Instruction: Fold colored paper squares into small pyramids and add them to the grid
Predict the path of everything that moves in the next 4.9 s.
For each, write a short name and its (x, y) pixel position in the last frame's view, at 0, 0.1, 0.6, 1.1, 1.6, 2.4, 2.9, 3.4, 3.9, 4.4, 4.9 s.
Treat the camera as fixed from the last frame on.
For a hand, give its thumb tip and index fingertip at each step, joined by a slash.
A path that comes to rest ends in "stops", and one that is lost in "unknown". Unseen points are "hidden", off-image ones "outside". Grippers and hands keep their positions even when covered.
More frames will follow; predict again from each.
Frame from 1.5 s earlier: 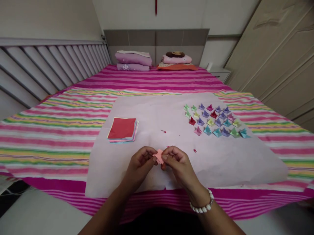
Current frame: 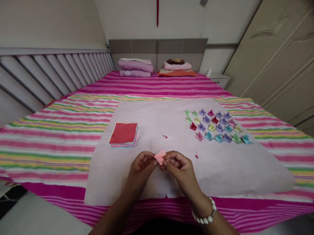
salmon-pink folded origami piece: (160, 157) (160, 158) (160, 161) (157, 163) (157, 162) (161, 160) (160, 162) (158, 161) (159, 158) stops
left hand: (159, 160)/(157, 157) (158, 160)/(158, 158) (156, 161)/(157, 165) (151, 162)/(152, 168) (153, 159)/(154, 166) (157, 165)/(156, 162) (158, 163)/(153, 167) (156, 161)/(150, 164) (157, 160)/(150, 161) (155, 156)/(151, 148) (155, 156)/(155, 161)
right hand: (163, 161)/(165, 160) (163, 162)/(165, 160) (160, 167)/(158, 162) (163, 171)/(152, 163) (161, 170)/(154, 162) (159, 166)/(160, 162) (159, 167)/(159, 165) (162, 165)/(158, 164) (158, 161)/(157, 163) (160, 159)/(160, 162) (162, 158)/(163, 160)

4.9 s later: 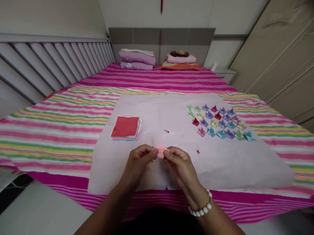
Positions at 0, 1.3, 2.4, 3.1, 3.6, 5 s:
salmon-pink folded origami piece: (161, 151) (160, 154) (161, 155) (161, 149) (168, 146) (167, 146)
left hand: (158, 150)/(157, 155) (161, 157)/(161, 156) (162, 155)/(162, 159) (160, 143)/(157, 151) (163, 148)/(165, 147) (165, 143)/(165, 143)
right hand: (165, 152)/(166, 153) (163, 156)/(164, 156) (163, 157)/(163, 152) (163, 147)/(166, 151) (168, 143)/(171, 148) (170, 145)/(169, 145)

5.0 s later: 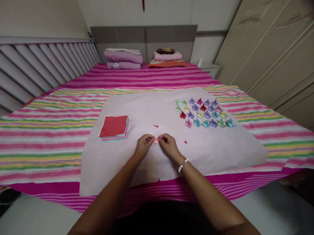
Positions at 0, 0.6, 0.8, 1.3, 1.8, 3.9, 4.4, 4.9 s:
salmon-pink folded origami piece: (156, 140) (156, 140) (157, 140) (158, 140) (158, 139) (238, 130) (237, 131) (237, 131)
left hand: (154, 138)/(154, 139) (152, 138)/(153, 137) (151, 140)/(154, 139) (156, 140)/(158, 140) (155, 139)/(157, 142) (148, 149)/(150, 147) (136, 143)/(138, 141) (122, 135)/(120, 129)
right hand: (159, 139)/(158, 139) (161, 140)/(160, 141) (162, 141)/(159, 140) (162, 142)/(159, 141) (163, 142)/(158, 142) (239, 130)/(240, 127) (203, 131)/(201, 130) (140, 139)/(136, 136)

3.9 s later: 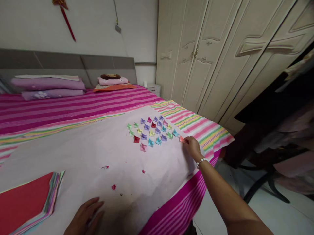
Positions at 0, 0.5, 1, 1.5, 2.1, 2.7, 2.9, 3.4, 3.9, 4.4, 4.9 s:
red paper square: (24, 203) (24, 203) (24, 203) (24, 203) (22, 206) (11, 204) (11, 200) (73, 215) (85, 202) (86, 218) (76, 225)
left hand: (99, 211)/(103, 203) (67, 221)/(74, 212) (39, 216)/(38, 205) (39, 217)/(36, 206) (30, 220)/(35, 207) outside/(11, 212) outside (85, 234)/(95, 224) (57, 232)/(51, 221) (81, 220)/(86, 209) (66, 223)/(77, 211)
right hand: (182, 139)/(182, 136) (156, 154)/(155, 153) (78, 205)/(71, 203) (81, 204)/(76, 205) (81, 204)/(76, 206) (80, 204)/(75, 207) (74, 207)/(73, 205) (79, 203)/(82, 201) (91, 188)/(92, 188) (77, 210)/(81, 209) (74, 221)/(79, 205)

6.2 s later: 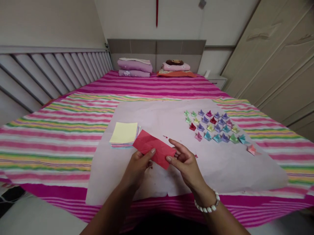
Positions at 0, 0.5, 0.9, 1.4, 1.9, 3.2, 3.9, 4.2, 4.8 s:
red paper square: (155, 149) (156, 148) (163, 154) (162, 164) (163, 172) (158, 157) (160, 156) (159, 153) (158, 146)
left hand: (157, 148)/(158, 150) (156, 148)/(155, 155) (161, 163)/(162, 158) (153, 157)/(155, 146) (161, 161)/(163, 157) (154, 151)/(152, 149) (155, 152)/(153, 159) (154, 150)/(152, 155) (156, 150)/(156, 152)
right hand: (167, 156)/(169, 140) (168, 155)/(168, 144) (180, 148)/(172, 140) (169, 152)/(169, 142) (167, 153)/(168, 150) (171, 167)/(164, 146) (167, 158)/(167, 146) (163, 161)/(163, 147) (165, 152)/(167, 137)

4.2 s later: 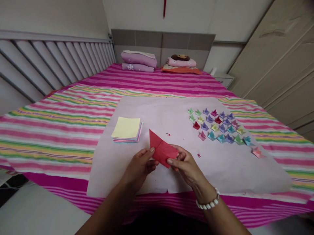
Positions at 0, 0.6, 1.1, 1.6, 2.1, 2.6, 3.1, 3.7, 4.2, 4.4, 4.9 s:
red paper square: (162, 150) (162, 143) (174, 151) (171, 158) (168, 166) (171, 173) (171, 174) (169, 174) (168, 174) (168, 174) (168, 170)
left hand: (157, 148)/(155, 152) (159, 147)/(159, 149) (166, 156)/(163, 154) (169, 165)/(165, 160) (165, 168)/(163, 163) (168, 170)/(167, 168) (166, 170)/(166, 171) stops
right hand: (166, 159)/(166, 145) (169, 150)/(171, 135) (172, 155)/(176, 135) (173, 163)/(175, 162) (172, 169)/(173, 173) (177, 172)/(173, 169) (177, 170)/(173, 167) (175, 180)/(173, 170) (174, 181)/(172, 170) (174, 179)/(172, 170) (170, 177)/(168, 166)

